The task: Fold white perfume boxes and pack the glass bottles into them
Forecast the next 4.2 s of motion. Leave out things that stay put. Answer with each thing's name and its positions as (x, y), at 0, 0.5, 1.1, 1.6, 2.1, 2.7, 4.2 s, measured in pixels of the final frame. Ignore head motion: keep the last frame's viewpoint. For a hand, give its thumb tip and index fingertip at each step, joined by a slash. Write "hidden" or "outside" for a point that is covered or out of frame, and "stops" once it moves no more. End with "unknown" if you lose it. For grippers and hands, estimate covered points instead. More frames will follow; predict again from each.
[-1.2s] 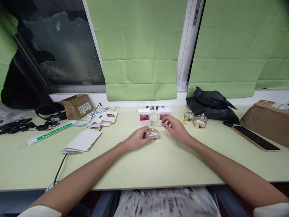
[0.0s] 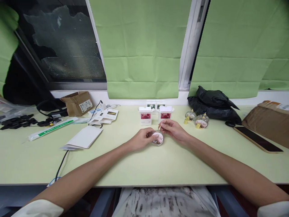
right hand: (162, 125)/(161, 125) (161, 126)/(161, 125) (161, 126)/(161, 126) (161, 128)/(161, 128) (161, 128)/(161, 130) (161, 127)/(161, 131) (160, 129)/(159, 133)

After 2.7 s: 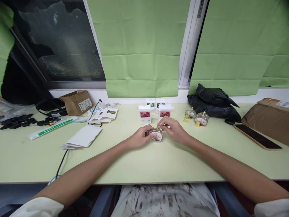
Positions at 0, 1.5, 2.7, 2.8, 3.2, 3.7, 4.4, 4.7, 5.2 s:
round glass perfume bottle with pink label: (156, 136) (156, 136) (156, 136) (156, 136) (156, 135) (154, 133) (151, 129) stops
gold bottle cap: (186, 119) (186, 119) (186, 119) (186, 119) (186, 119) (186, 119) (186, 119) (185, 121) (176, 124)
small gold spray nozzle: (158, 127) (155, 128) hidden hidden (155, 128) (154, 126) (151, 122) stops
left hand: (157, 134)/(159, 133) (157, 137)/(158, 135) (157, 137)/(155, 136) (157, 137)/(155, 136) (156, 137)/(153, 136) (155, 135)/(150, 134) (151, 130)/(150, 127) (151, 130)/(150, 127) (152, 131)/(150, 129)
right hand: (160, 126)/(161, 129) (159, 128)/(158, 131) (155, 129)/(159, 130) (155, 130)/(159, 130) (181, 108)/(181, 110) (184, 114)/(184, 113) (185, 116)/(185, 115) (186, 117)/(186, 116) (177, 122)/(177, 122)

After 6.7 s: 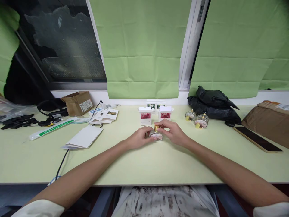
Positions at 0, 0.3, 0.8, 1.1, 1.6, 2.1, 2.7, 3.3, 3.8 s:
round glass perfume bottle with pink label: (156, 136) (156, 136) (156, 136) (154, 134) (146, 128) stops
round glass perfume bottle with pink label: (201, 122) (201, 122) (201, 122) (201, 122) (201, 122) (198, 122) (198, 122) (191, 122) (173, 130)
gold bottle cap: (156, 128) (156, 129) (156, 128) (154, 127) (146, 121) stops
left hand: (157, 138)/(155, 136) (157, 138)/(156, 136) (158, 138)/(154, 137) (155, 136)/(152, 135) (148, 129)/(145, 128) (147, 126)/(146, 119) (146, 125)/(146, 118) (145, 123)/(145, 116) (156, 138)/(157, 134)
right hand: (158, 130)/(155, 125) (158, 130)/(155, 126) (158, 131)/(154, 124) (162, 128)/(158, 118) (176, 114)/(179, 117) (198, 116)/(199, 111) (197, 120)/(200, 113) (190, 120)/(191, 114) (173, 121)/(171, 123)

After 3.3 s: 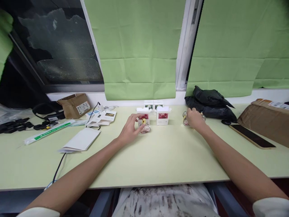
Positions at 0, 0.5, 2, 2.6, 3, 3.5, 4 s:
round glass perfume bottle with pink label: (188, 122) (170, 130) (159, 137) stops
small gold spray nozzle: hidden hidden hidden hidden hidden (165, 121) (159, 128)
left hand: (143, 124)/(143, 117) (154, 138)/(156, 134) (157, 141)/(153, 138) stops
right hand: (188, 120)/(188, 114) (171, 121)/(169, 123) unknown

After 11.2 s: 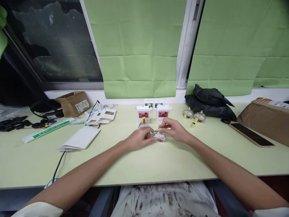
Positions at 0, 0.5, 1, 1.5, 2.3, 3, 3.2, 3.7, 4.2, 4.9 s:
gold bottle cap: (193, 125) (193, 125) (193, 125) (193, 125) (193, 125) (178, 124) (174, 124) (165, 123) (159, 127) (160, 128)
right hand: (159, 130)/(162, 130) (162, 129)/(160, 130) (162, 128)/(162, 132) (162, 129)/(162, 134) (158, 130)/(161, 130) (187, 117)/(191, 115) (189, 124)/(190, 122) (166, 123)/(162, 121) (162, 128)/(160, 127) (161, 131)/(159, 129)

